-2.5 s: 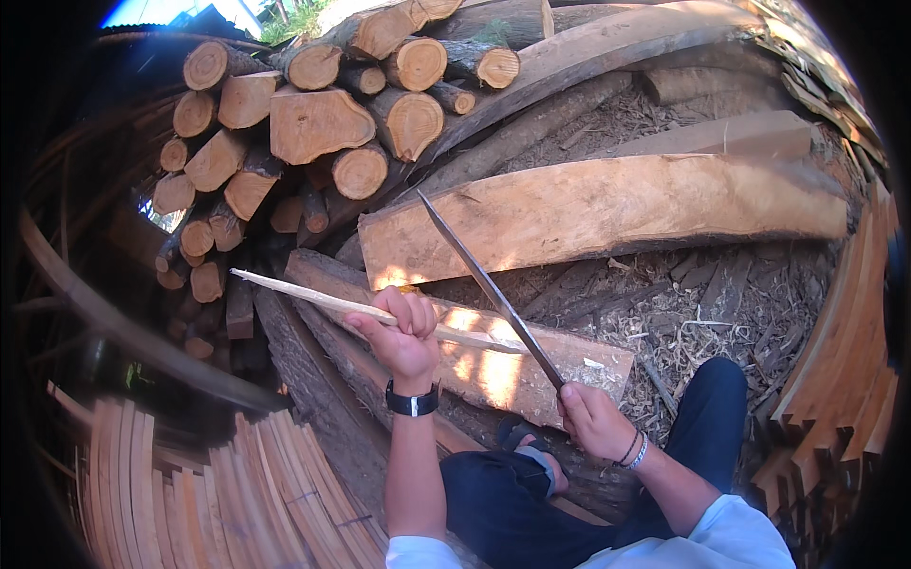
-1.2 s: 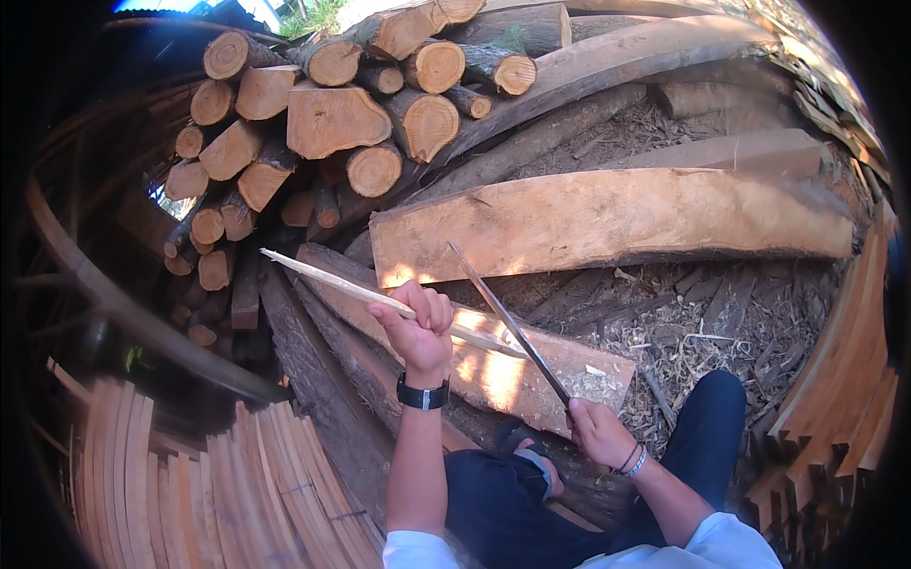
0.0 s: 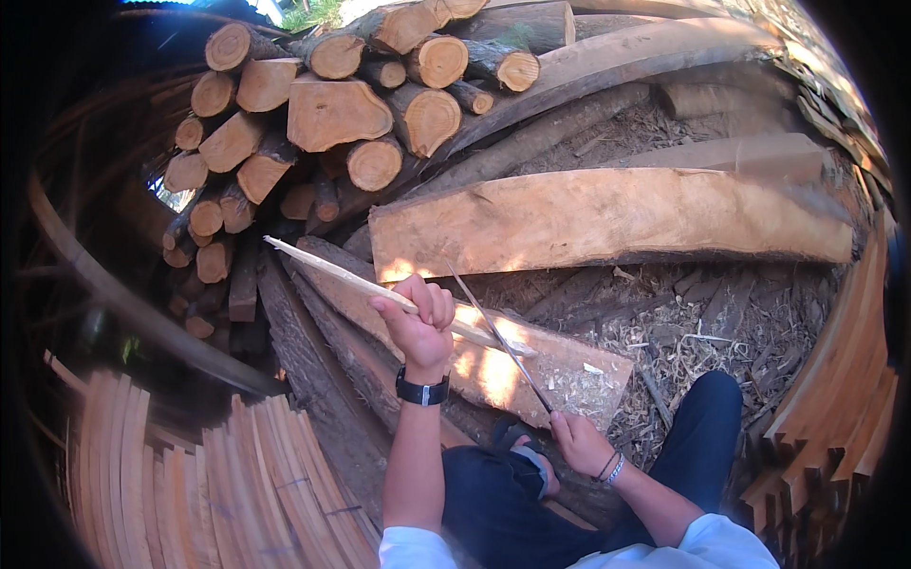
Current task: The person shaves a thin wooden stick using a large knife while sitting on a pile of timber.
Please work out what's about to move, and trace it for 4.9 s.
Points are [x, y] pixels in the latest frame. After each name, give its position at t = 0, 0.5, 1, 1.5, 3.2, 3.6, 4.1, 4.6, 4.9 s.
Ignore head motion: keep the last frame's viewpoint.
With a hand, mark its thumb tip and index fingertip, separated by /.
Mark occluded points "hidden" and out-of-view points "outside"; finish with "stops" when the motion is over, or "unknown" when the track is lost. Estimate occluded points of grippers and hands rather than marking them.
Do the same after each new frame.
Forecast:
large long-bladed knife: [508, 350] [509, 350] [509, 342] [506, 316] [501, 300] [502, 311] [510, 336] [505, 356] [502, 346]
right hand: [553, 412]/[559, 432] [555, 410]/[556, 436] [562, 407]/[563, 436] [566, 394]/[567, 425] [563, 399]/[559, 429] [561, 406]/[560, 431] [560, 411]/[561, 436] stops

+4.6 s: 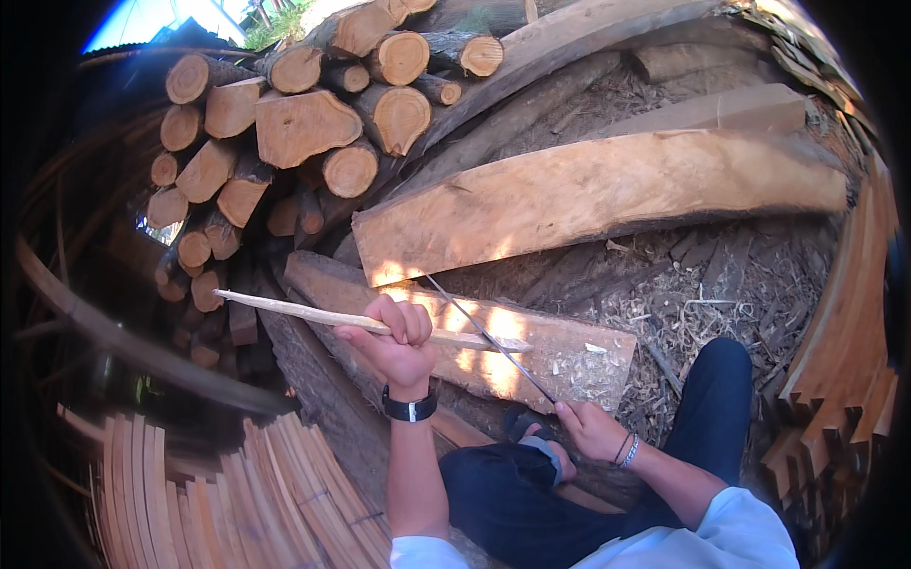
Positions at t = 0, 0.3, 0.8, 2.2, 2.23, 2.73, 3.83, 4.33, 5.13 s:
large long-bladed knife: [500, 349] [494, 338] [502, 346] [497, 348] [484, 332] [482, 319] stops

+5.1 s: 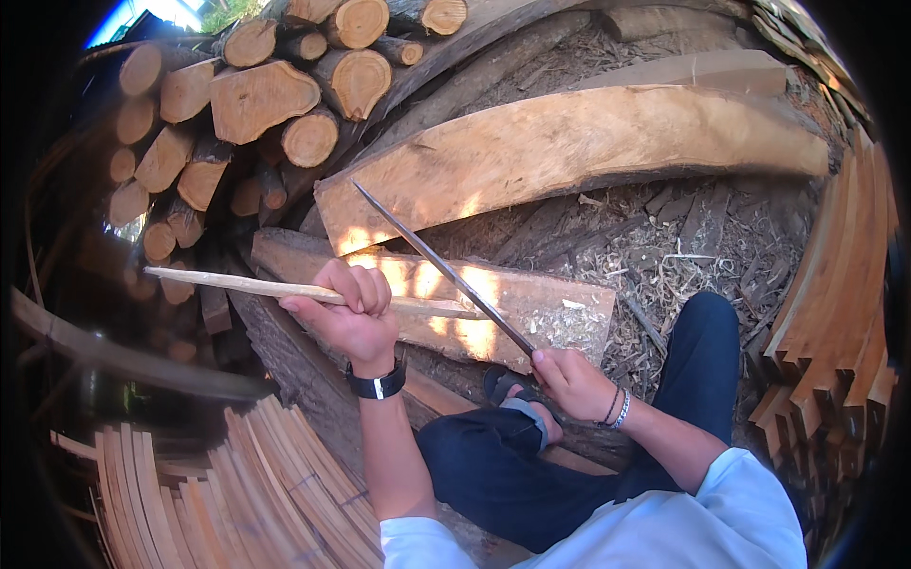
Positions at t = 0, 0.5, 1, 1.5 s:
thin pale wooden stick: [317, 293] [320, 295] [338, 351] [434, 390]
large long-bladed knife: [455, 279] [481, 310] [460, 324] [466, 368]
left hand: [273, 305]/[346, 307] [271, 308]/[344, 310] [281, 399]/[327, 377] [407, 468]/[396, 478]
right hand: [536, 354]/[539, 379] [543, 363]/[549, 392] [526, 360]/[538, 360] [536, 395]/[543, 383]

